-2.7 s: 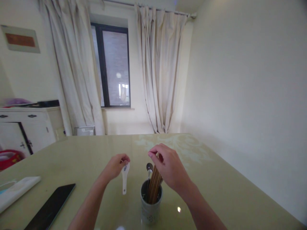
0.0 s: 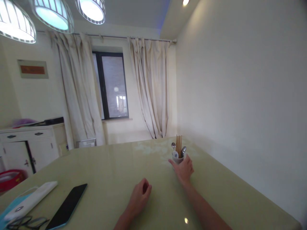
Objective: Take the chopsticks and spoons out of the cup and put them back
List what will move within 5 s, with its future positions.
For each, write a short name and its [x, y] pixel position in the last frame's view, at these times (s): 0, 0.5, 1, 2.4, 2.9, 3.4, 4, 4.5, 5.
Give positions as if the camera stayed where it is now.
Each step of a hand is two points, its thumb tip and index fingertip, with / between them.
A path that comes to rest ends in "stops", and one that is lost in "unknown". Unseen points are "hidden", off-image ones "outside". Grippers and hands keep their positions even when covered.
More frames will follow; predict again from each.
gray utensil cup: [178, 162] [179, 165] [179, 165] [153, 174] [143, 187] [142, 183] [140, 175] stops
wooden chopsticks: [179, 146] [180, 146] [180, 146] [153, 155] [143, 166] [143, 164] [143, 165] [144, 165] [143, 157]
white ceramic spoon: [176, 155] [177, 156] [177, 156] [150, 166] [139, 178] [138, 174] stops
oval metal spoon: [184, 151] [185, 152] [185, 152] [159, 158] [149, 168] stops
long round metal spoon: [174, 148] [174, 148] [174, 148] [147, 157] [136, 167] [141, 164] stops
left hand: [151, 185]/[148, 190] [155, 191]/[155, 188] [153, 196]/[156, 194] [138, 170]/[138, 167] [128, 151]/[134, 150] [145, 156]/[145, 157] [146, 158]/[146, 160] [146, 162]/[147, 165] [148, 159]/[151, 161]
right hand: [172, 157]/[185, 153] [137, 195]/[135, 187] [138, 201]/[136, 186] [151, 177]/[160, 158] [140, 197]/[149, 166] [142, 197]/[151, 166] [144, 150]/[144, 152] [142, 153]/[141, 154] [145, 144]/[144, 146]

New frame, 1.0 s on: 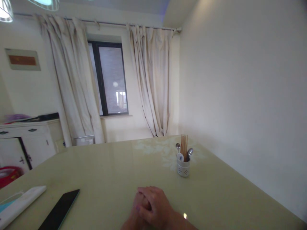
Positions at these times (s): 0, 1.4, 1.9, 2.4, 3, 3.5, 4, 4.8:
gray utensil cup: [183, 167] [155, 179] [144, 195] [142, 193] [140, 187] stops
wooden chopsticks: [184, 147] [154, 155] [143, 168] [144, 168] [144, 169] [145, 171] [145, 164] [116, 161]
white ceramic spoon: [180, 158] [152, 170] [139, 186] [138, 182] stops
oval metal spoon: [189, 153] [161, 160] [150, 171] stops
long round metal spoon: [178, 148] [148, 158] [135, 170] [141, 168] stops
left hand: [154, 200]/[157, 198] [137, 173]/[138, 169] [126, 153]/[133, 151] [145, 158]/[146, 158] [146, 161]/[147, 163] [147, 166]/[147, 169] [150, 164]/[153, 165] [126, 152]/[125, 154]
right hand: [137, 209]/[135, 191] [152, 180]/[162, 158] [140, 203]/[150, 169] [142, 205]/[152, 169] [144, 152]/[144, 154] [142, 155]/[141, 156] [146, 146]/[144, 149] [141, 166]/[137, 164]

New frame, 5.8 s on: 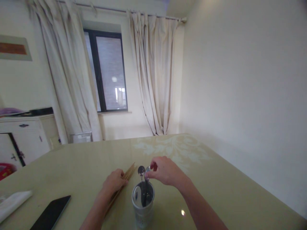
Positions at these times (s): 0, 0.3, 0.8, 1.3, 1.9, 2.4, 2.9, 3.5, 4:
white ceramic spoon: [138, 195] [138, 195] [138, 195] [138, 195] [138, 195] [138, 195] [138, 195] [141, 193] [144, 187]
oval metal spoon: [147, 176] [150, 178] [150, 163] [131, 152] [120, 175] [111, 188] stops
long round metal spoon: [141, 174] [141, 174] [141, 174] [141, 174] [148, 169] [145, 169] [130, 157] [122, 172] [113, 183]
left hand: [124, 181]/[123, 177] [123, 181]/[122, 178] [131, 159]/[132, 156] [132, 150]/[133, 160] [120, 172]/[121, 173] [125, 153]/[127, 155] [133, 157]/[134, 163] [122, 172]/[121, 174] [126, 163]/[125, 167]
right hand: [147, 176]/[151, 172] [152, 172]/[146, 168] [156, 151]/[154, 152] [145, 157]/[145, 152] [152, 154]/[150, 158] [153, 145]/[152, 148] [142, 164]/[143, 161] [141, 190]/[140, 182] [148, 171]/[149, 172]

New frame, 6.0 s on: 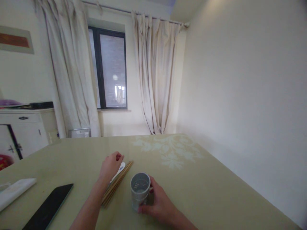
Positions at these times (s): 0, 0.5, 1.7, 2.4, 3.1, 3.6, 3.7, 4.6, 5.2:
gray utensil cup: [141, 192] [142, 188] [150, 177] [150, 177] [150, 177] stops
wooden chopsticks: [118, 183] [118, 183] [118, 183] [118, 183] [118, 183] [118, 183] [118, 183] [118, 183] [126, 185]
left hand: [123, 156]/[122, 160] [146, 182]/[139, 166] [119, 178]/[122, 173] [121, 179]/[123, 175] [122, 179]/[124, 179] [121, 180]/[123, 175] [122, 180]/[123, 177] [124, 180]/[126, 180] [126, 181]/[128, 182]

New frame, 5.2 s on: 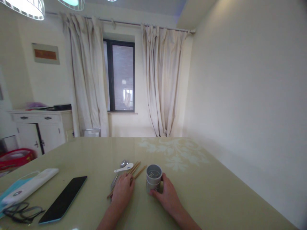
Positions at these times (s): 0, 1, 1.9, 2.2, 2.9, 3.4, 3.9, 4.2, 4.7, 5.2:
wooden chopsticks: [131, 181] [131, 175] [161, 140] [163, 140] [155, 158] [153, 159] [153, 155] stops
wooden chopsticks: hidden hidden hidden hidden [127, 176] [129, 179] [133, 172] [141, 161] [146, 162] [160, 154]
left hand: [131, 180]/[133, 181] [134, 173]/[136, 173] [159, 152]/[160, 153] [151, 151]/[152, 151] [129, 173]/[130, 172] [130, 177]/[132, 175] [141, 164]/[139, 165] [147, 157]/[147, 158] [152, 162]/[151, 165] [129, 166]/[130, 166]
right hand: [152, 192]/[156, 175] [150, 194]/[156, 173] [164, 139]/[161, 139] [162, 141]/[162, 145] [152, 155]/[153, 161] [150, 155]/[151, 161] [155, 144]/[158, 142] [150, 145]/[149, 145] [150, 145]/[149, 146] [163, 139]/[164, 144]

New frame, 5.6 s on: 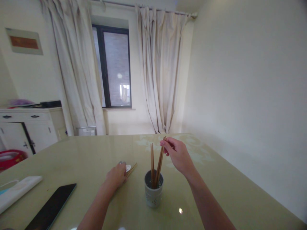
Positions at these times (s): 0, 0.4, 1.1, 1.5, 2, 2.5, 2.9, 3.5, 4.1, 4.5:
wooden chopsticks: [122, 181] [125, 183] [145, 164] [161, 152] [158, 161] [156, 165] [157, 165] hidden hidden hidden
white ceramic spoon: [127, 168] [127, 168] [127, 168] [127, 168] [124, 169] [127, 172] [130, 168] [154, 162] [152, 176] [150, 180]
long round metal spoon: [122, 165] [122, 165] [122, 165] [122, 165] hidden hidden hidden hidden [116, 179] [126, 177]
left hand: [122, 178]/[124, 174] [126, 181]/[127, 180] [151, 161]/[150, 162] [123, 163]/[124, 165] [119, 171]/[122, 171] [121, 175]/[124, 172] [128, 167]/[128, 168] [148, 154]/[149, 154] [116, 174]/[117, 173] [129, 167]/[126, 171]
right hand: [161, 141]/[163, 150] [157, 148]/[160, 156] [151, 146]/[150, 151] [166, 139]/[167, 146] [161, 149]/[164, 157] [158, 156]/[160, 162] [159, 154]/[163, 160] [158, 147]/[156, 150] [153, 165]/[153, 168] [153, 162]/[155, 167]

